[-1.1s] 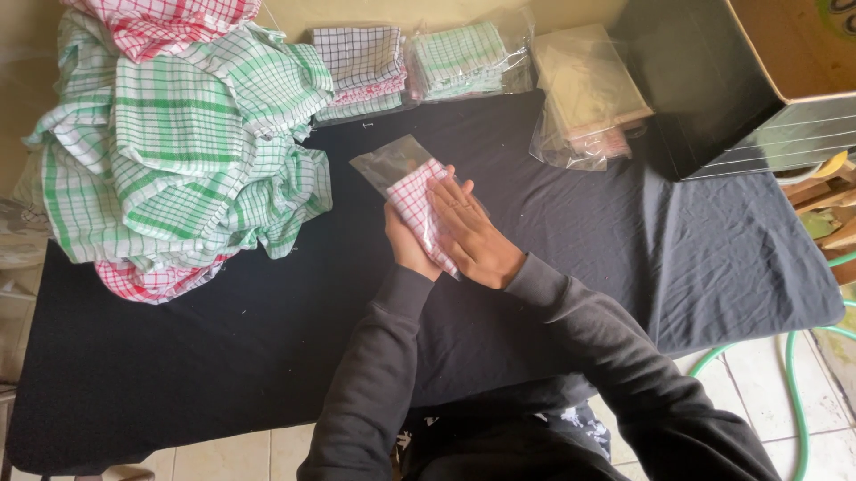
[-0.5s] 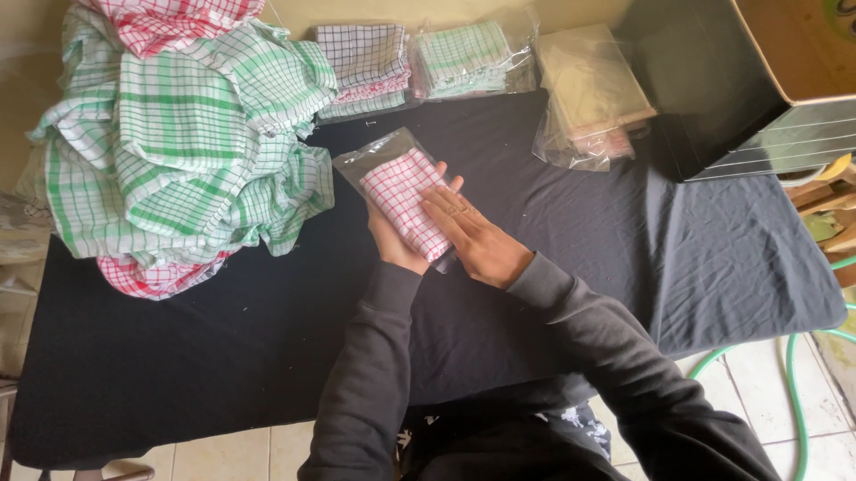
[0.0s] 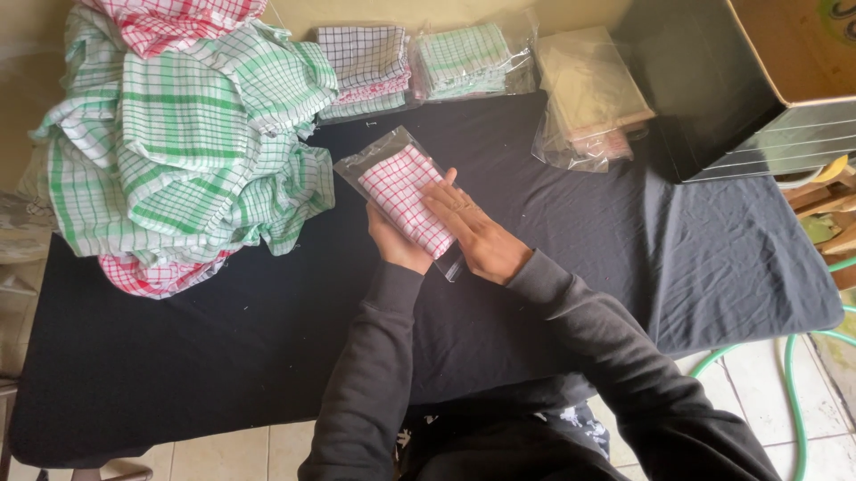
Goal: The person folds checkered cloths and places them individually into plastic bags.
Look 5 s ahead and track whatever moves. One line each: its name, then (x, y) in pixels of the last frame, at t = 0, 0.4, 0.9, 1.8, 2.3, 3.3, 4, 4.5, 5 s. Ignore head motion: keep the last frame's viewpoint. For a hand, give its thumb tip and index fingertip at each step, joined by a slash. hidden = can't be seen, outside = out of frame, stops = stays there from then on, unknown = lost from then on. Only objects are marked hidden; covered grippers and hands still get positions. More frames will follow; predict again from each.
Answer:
folded red and white checkered cloth: (411, 200) (421, 190) (416, 198) (430, 200) (431, 204) (466, 201) (458, 172) (462, 172) (463, 192)
clear plastic bag: (404, 199) (423, 199) (419, 202) (444, 207) (440, 212) (482, 206) (469, 178) (473, 179) (475, 193)
left hand: (379, 176)/(411, 156) (397, 171)/(424, 162) (383, 172)/(410, 152) (410, 170)/(438, 153) (411, 174)/(439, 158) (428, 187)/(422, 185) (413, 175)/(401, 155) (433, 185)/(415, 158) (387, 173)/(423, 163)
right hand: (457, 232)/(426, 200) (472, 276)/(436, 188) (463, 242)/(420, 207) (456, 227)/(445, 176) (452, 227)/(430, 194) (504, 177)/(469, 188) (487, 197)/(473, 191) (478, 192)/(475, 187) (463, 196)/(470, 193)

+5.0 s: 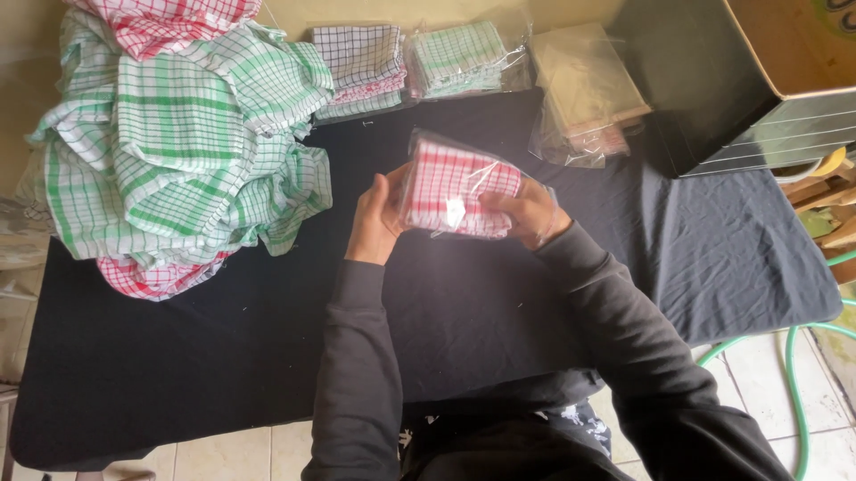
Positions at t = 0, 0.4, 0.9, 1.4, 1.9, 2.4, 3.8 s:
folded red and white checkered cloth: (460, 190) (456, 211) (435, 189) (439, 198) (456, 186) (464, 223) (463, 197)
clear plastic bag: (472, 191) (473, 209) (451, 185) (452, 194) (462, 178) (471, 207) (468, 182)
left hand: (383, 172)/(419, 162) (435, 196)/(434, 207) (406, 172)/(411, 175) (407, 179)/(412, 184) (450, 235)/(459, 200) (459, 225)/(449, 187) (440, 147)/(445, 140)
right hand: (460, 194)/(467, 191) (465, 210)/(467, 207) (566, 138)/(509, 141) (502, 188)/(505, 150) (523, 167)/(518, 152) (465, 219)/(450, 183) (499, 162)/(502, 151)

